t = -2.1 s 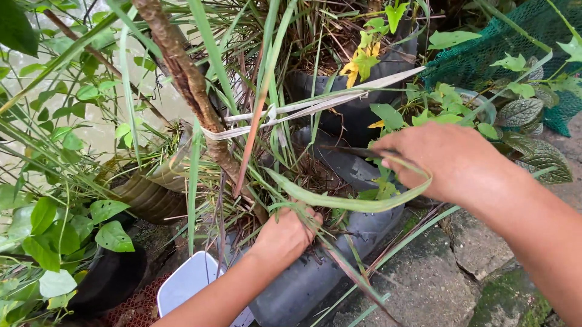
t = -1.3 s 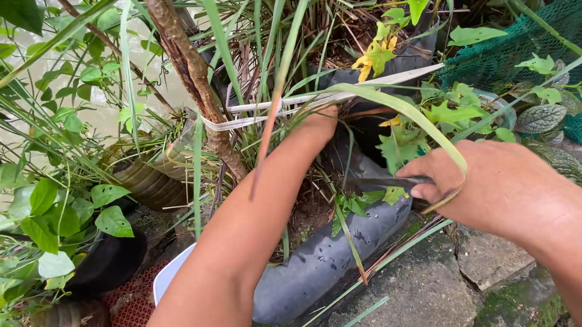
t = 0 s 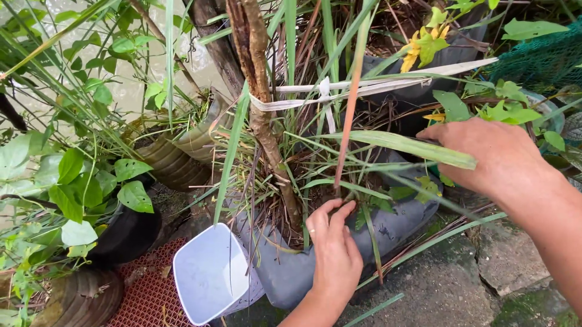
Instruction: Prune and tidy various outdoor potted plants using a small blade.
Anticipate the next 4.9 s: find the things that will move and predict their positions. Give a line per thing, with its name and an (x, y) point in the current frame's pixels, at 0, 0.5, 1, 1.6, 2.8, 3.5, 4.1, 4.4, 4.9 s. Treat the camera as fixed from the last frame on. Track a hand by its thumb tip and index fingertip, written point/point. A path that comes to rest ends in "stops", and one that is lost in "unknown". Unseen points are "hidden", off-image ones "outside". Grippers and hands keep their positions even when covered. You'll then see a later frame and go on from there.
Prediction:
small knife: hidden (417, 154) (422, 157) (435, 171) (398, 172) hidden hidden (354, 186) (345, 191)
bunch of lemongrass stalks: (323, 159) (323, 159) (323, 159) (323, 159) (323, 159) (323, 159) (322, 147) (320, 151) (322, 153)
left hand: (344, 234)/(349, 204) (356, 206)/(316, 180) (363, 170)/(330, 149) (380, 167)/(335, 134) (339, 166)/(332, 166) (340, 155)/(343, 157) (342, 160)/(342, 168) (344, 164)/(341, 172) (342, 167)/(340, 169)
right hand: (447, 154)/(420, 138) (432, 152)/(429, 137) (447, 172)/(450, 159) (472, 168)/(470, 158) (416, 171)/(440, 184) (404, 164)/(397, 159) (384, 192)/(381, 190) (374, 204)/(369, 191) (355, 205)/(360, 206)

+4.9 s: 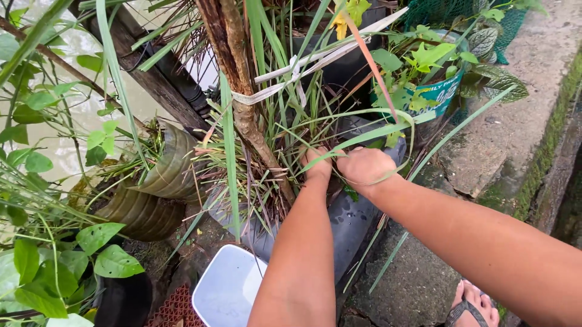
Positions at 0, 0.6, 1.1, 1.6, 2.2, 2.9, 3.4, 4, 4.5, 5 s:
small knife: (335, 160) hidden hidden hidden hidden (345, 132) (356, 145) (370, 162) (379, 155) (393, 172)
bunch of lemongrass stalks: (307, 132) (314, 137) (316, 136) (320, 129) (326, 97) (319, 91) (325, 88) (327, 89) (326, 92) (334, 92)
left hand: (314, 147)/(313, 149) (325, 158)/(323, 159) (328, 154)/(326, 160) (331, 146)/(328, 150) (323, 110)/(319, 114) (333, 112)/(316, 105) (312, 114)/(303, 86) (316, 112)/(304, 87) (321, 115)/(305, 88) (326, 113)/(314, 93)
right hand: (348, 168)/(352, 168) (349, 158)/(350, 157) (355, 154)/(357, 157) (352, 153)/(355, 154) (340, 147)/(343, 148) (366, 138)/(351, 127) (385, 160)/(362, 149) (408, 180)/(377, 162) (388, 156)/(374, 146) (408, 179)/(395, 172)

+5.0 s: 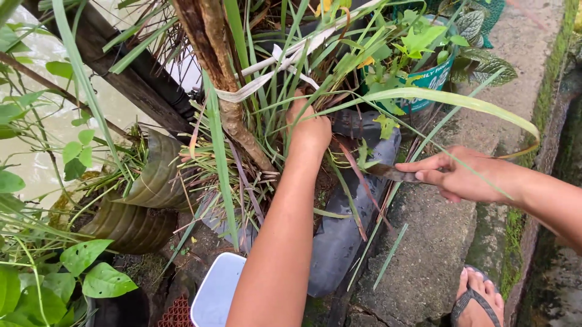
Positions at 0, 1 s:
small knife: (394, 173) (432, 153)
bunch of lemongrass stalks: (326, 91) (364, 89)
left hand: (318, 113)/(303, 92) (366, 111)/(350, 98)
right hand: (411, 180)/(396, 173) (460, 176)/(440, 167)

